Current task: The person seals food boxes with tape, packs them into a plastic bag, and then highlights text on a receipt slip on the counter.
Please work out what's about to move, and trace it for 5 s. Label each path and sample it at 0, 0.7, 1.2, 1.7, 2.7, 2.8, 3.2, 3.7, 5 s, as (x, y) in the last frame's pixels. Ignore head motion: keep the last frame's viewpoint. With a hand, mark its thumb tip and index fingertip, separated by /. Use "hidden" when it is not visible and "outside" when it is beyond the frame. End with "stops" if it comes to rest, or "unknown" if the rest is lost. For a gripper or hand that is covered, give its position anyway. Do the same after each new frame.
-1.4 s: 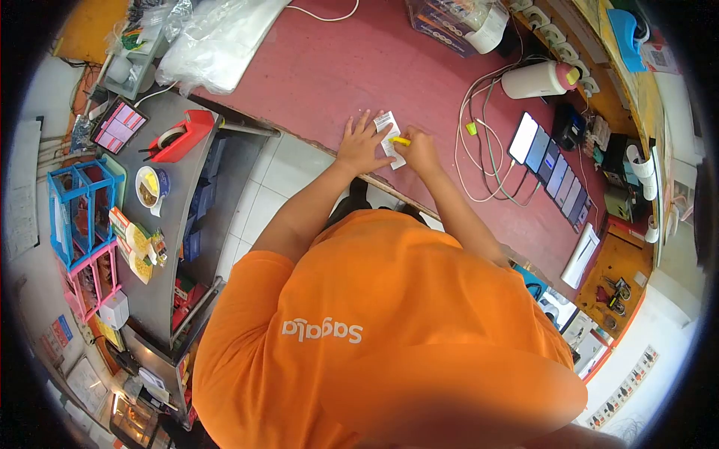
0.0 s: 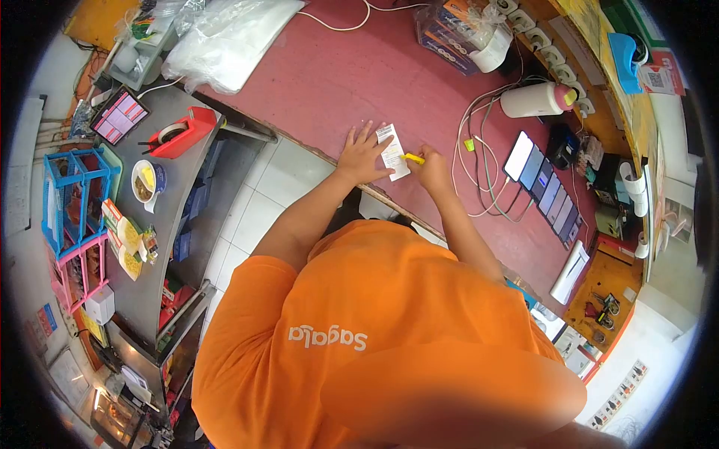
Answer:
yellow highlighter: (415, 158) (426, 170) (465, 200) (486, 215) (466, 209) (464, 209) (463, 212) (463, 218) (471, 221)
right hand: (409, 160)/(418, 156) (420, 171)/(430, 166) (461, 197)/(465, 186) (478, 196)/(480, 194) (457, 204)/(458, 194) (455, 204)/(456, 194) (452, 207)/(455, 199) (454, 211)/(456, 204) (462, 215)/(464, 207)

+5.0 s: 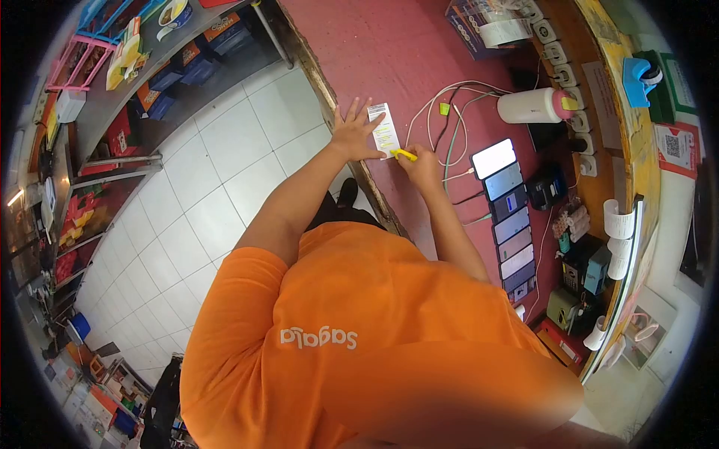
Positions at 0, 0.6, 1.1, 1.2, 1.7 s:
yellow highlighter: (404, 154) (465, 104) (461, 113) (452, 110) (384, 134)
white receipt slip: (384, 130) (405, 142) (433, 144) (401, 149) (225, 190)
yellow-green highlighter cap: (445, 109) (445, 109) (444, 112) (441, 107) (386, 148)
right hand: (401, 156)/(407, 152) (464, 106)/(466, 100) (458, 115)/(456, 110) (455, 114)/(452, 108) (295, 109)/(296, 99)

